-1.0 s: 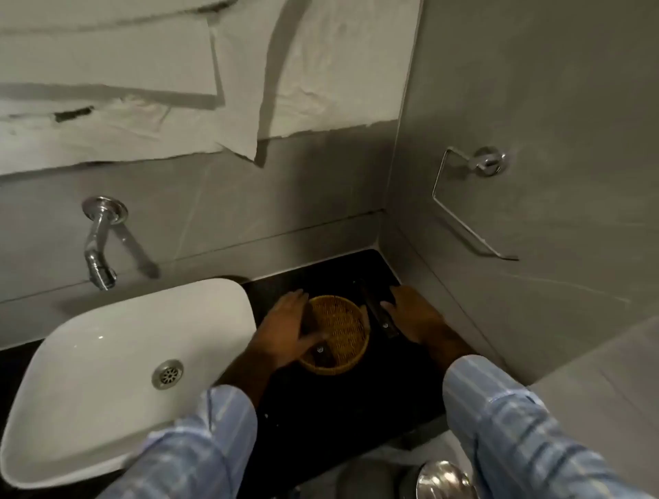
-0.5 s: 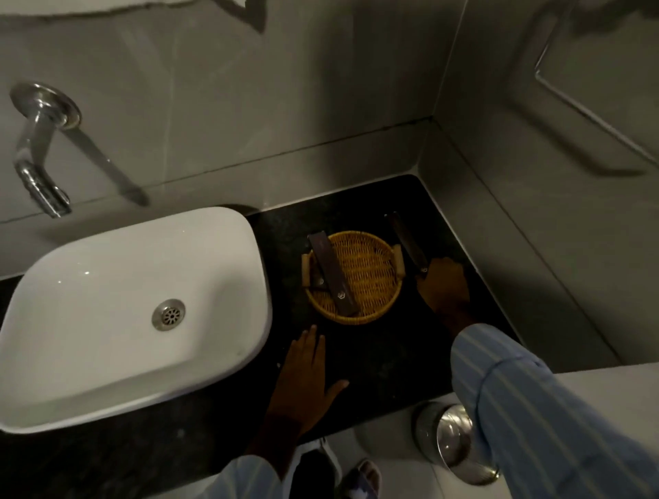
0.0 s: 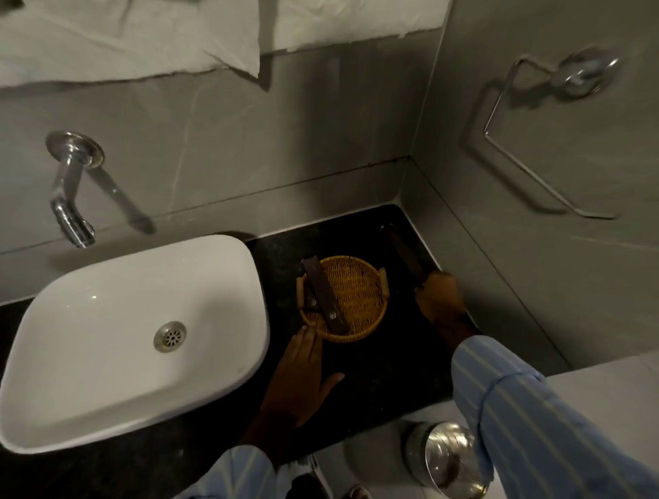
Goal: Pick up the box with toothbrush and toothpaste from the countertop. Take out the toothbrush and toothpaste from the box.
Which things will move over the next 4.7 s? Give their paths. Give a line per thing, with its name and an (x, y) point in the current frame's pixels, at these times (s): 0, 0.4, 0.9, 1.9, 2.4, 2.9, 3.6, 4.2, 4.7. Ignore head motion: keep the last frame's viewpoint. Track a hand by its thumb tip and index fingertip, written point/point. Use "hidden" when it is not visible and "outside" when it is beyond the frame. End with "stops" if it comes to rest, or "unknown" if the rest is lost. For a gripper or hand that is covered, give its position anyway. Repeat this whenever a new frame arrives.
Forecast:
long brown cardboard box: (405, 254) (404, 204) (436, 99) (428, 95) (425, 74) outside (473, 25) (519, 11) (484, 304)
white toothbrush: hidden hidden hidden hidden hidden hidden (386, 159) (351, 164) (431, 291)
small toothpaste tube: hidden hidden hidden hidden hidden (334, 143) (391, 161) (352, 187) (431, 311)
left hand: (343, 370)/(320, 331) (348, 226)/(325, 203) (363, 40)/(371, 41) (382, 52)/(372, 61) (315, 114)/(327, 103) (324, 114)/(345, 116) (394, 154)/(400, 150) (342, 197)/(346, 201) (426, 323)/(430, 315)
right hand: (420, 289)/(431, 285) (436, 245)/(449, 226) (485, 158)/(489, 151) (433, 86)/(412, 103) (410, 69)/(404, 73) outside/(395, 6) (468, 11)/(467, 43) outside/(513, 10) (493, 315)/(482, 307)

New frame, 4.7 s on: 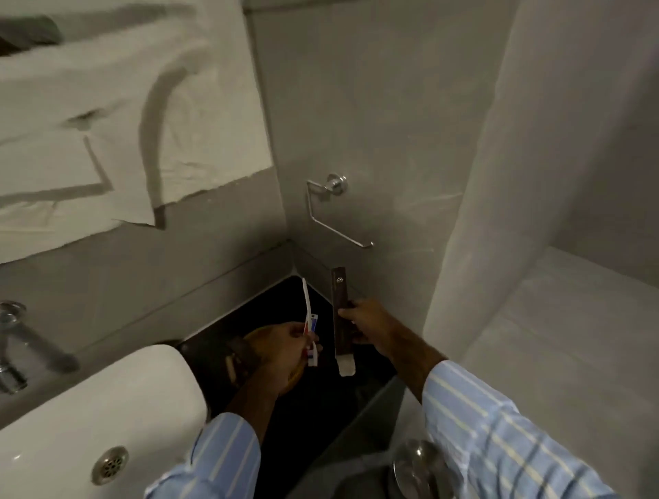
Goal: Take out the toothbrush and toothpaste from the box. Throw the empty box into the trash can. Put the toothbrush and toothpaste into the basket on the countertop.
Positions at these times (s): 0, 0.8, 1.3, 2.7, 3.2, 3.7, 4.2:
long brown cardboard box: (341, 314) (444, 474) (439, 465) hidden hidden hidden hidden
white toothbrush: (309, 318) (417, 437) (410, 456) (316, 340) (262, 312) (261, 330) (267, 339)
small toothpaste tube: (313, 331) (415, 450) (407, 469) (313, 326) (281, 311) (278, 325) (280, 332)
left hand: (312, 340)/(315, 335) (417, 460)/(417, 450) (406, 474)/(408, 464) (308, 329)/(308, 315) (249, 311)/(254, 305) (257, 317)/(257, 315) (264, 324)/(261, 315)
right hand: (344, 317)/(341, 316) (446, 466)/(445, 472) (442, 469)/(438, 479) (314, 326)/(314, 325) (282, 317)/(282, 314) (282, 323)/(286, 328) (282, 330)/(287, 335)

